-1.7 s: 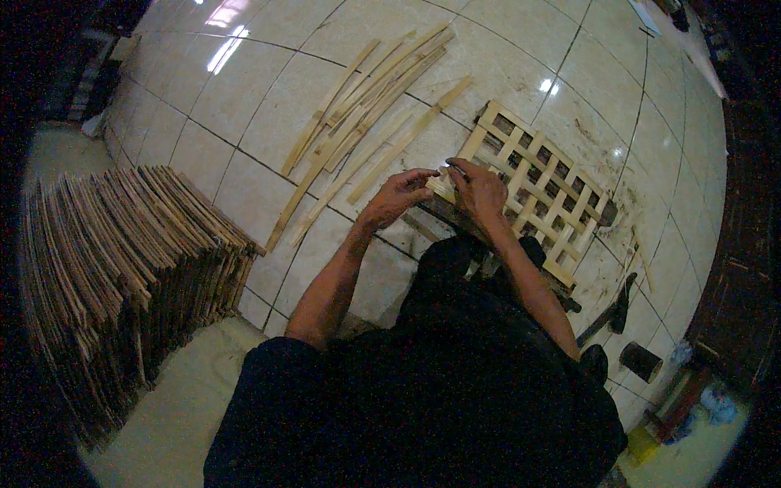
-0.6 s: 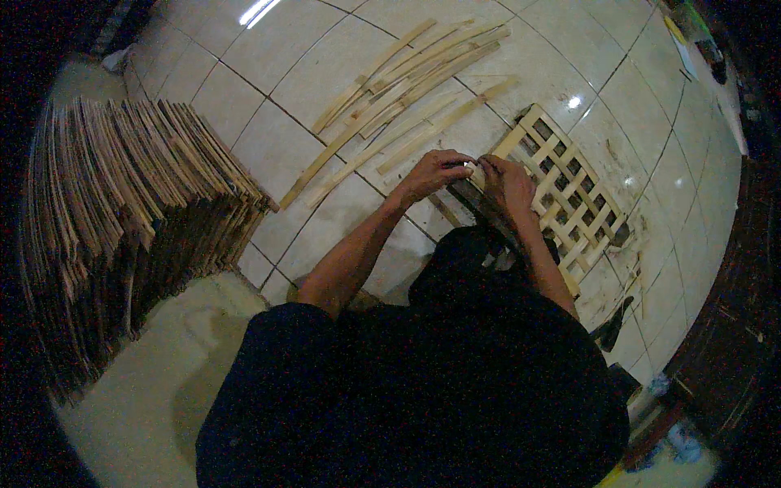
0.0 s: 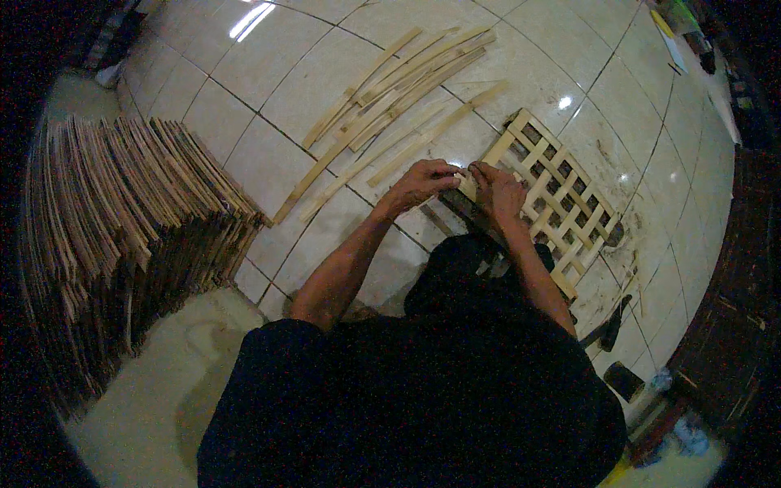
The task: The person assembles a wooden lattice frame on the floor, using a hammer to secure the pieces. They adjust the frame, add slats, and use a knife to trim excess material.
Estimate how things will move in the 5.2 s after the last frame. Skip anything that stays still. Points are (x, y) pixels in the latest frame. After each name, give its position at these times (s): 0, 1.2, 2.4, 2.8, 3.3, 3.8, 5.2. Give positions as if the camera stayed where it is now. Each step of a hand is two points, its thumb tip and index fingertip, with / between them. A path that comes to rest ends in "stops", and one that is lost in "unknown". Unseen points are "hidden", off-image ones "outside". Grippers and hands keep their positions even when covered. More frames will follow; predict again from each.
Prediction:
woven bamboo lattice frame: (545, 198) (530, 191) (552, 225) (546, 203) stops
claw hammer with orange and dark handle: hidden (581, 337) (581, 337) (581, 337) (581, 337) (552, 331) (498, 223)
left hand: (458, 181)/(460, 177) (440, 174)/(441, 168) (452, 165)/(456, 155) (503, 219)/(516, 215) (538, 308)/(558, 301) (483, 228)/(485, 221) (458, 195)/(459, 188)
right hand: (473, 172)/(476, 166) (562, 249)/(567, 237) (552, 387)/(560, 390) (573, 396)/(573, 399) (555, 310)/(551, 309) (549, 341)/(544, 340) (497, 240)/(503, 234)

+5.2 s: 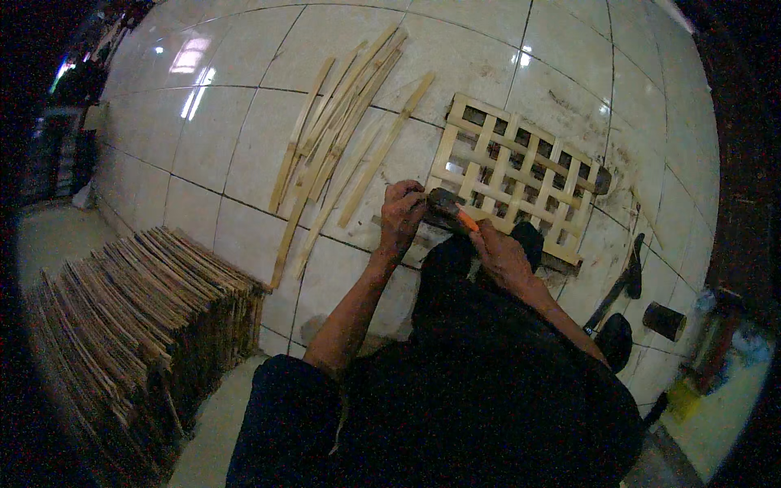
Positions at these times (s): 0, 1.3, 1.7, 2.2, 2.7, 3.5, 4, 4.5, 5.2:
woven bamboo lattice frame: (517, 179) (517, 179) (517, 179) (517, 179) (517, 179) (534, 168) (532, 167) (539, 169) (538, 174)
claw hammer with orange and dark handle: (467, 221) (475, 221) (485, 217) (474, 206) (555, 252) (560, 324) stops
left hand: (425, 204)/(424, 197) (420, 192)/(412, 174) (422, 186)/(414, 168) (419, 186)/(413, 166) (424, 189)/(409, 167) (459, 192)/(470, 176) (478, 206)/(483, 187) (485, 199)/(491, 181) (530, 270)/(532, 261)
right hand: (475, 235)/(480, 226) (475, 235)/(481, 230) (480, 227)/(486, 226) (478, 224)/(483, 223) (550, 261)/(555, 257) (599, 337)/(600, 337) (597, 339)/(606, 340) (606, 346)/(614, 350) (546, 271)/(547, 270)

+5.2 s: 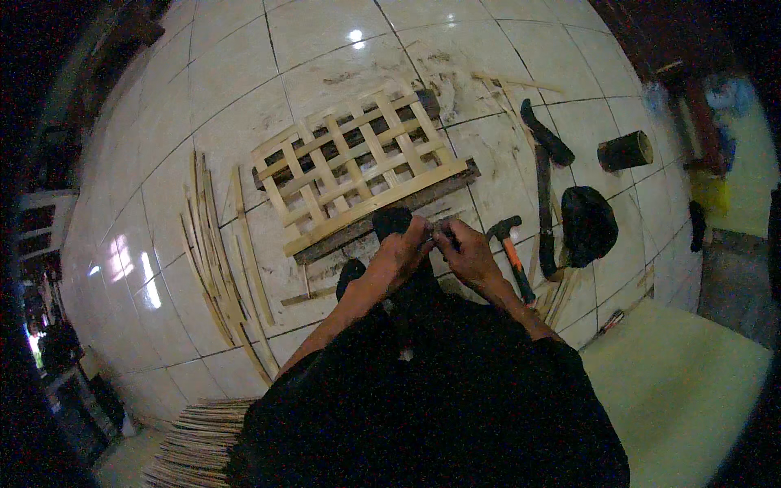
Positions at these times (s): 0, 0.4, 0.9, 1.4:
claw hammer with orange and dark handle: (512, 256) (512, 256) (513, 253) (470, 231)
left hand: (427, 246)/(423, 235) (418, 239)/(418, 234) (393, 200)/(390, 195) (397, 197)/(395, 190)
right hand: (438, 236)/(443, 232) (468, 241)/(469, 230) (514, 259)/(516, 257) (468, 240)/(468, 228)

